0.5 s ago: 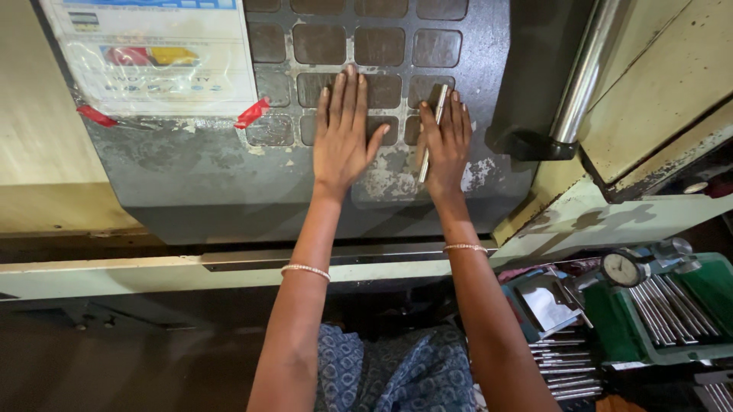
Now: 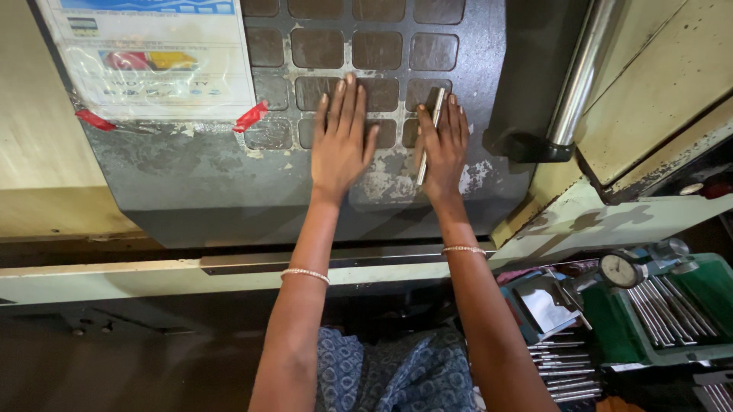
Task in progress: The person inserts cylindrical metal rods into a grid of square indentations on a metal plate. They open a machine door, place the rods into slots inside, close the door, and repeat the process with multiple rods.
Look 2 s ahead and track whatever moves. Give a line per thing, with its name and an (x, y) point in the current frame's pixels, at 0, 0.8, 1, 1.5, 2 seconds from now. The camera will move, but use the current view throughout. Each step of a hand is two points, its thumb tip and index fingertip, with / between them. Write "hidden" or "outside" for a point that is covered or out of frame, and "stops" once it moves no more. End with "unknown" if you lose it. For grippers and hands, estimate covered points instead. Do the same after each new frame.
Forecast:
cylindrical steel rod: (431, 136) (431, 137) (432, 137) (430, 137) (411, 146)
left hand: (377, 127)/(361, 85) (342, 118)/(325, 84) (356, 132)/(353, 98) (351, 135)/(359, 99) (366, 136)/(367, 97)
right hand: (420, 130)/(421, 104) (422, 131)/(422, 107) (422, 132)/(422, 107) (421, 132)/(421, 107) (404, 144)/(394, 118)

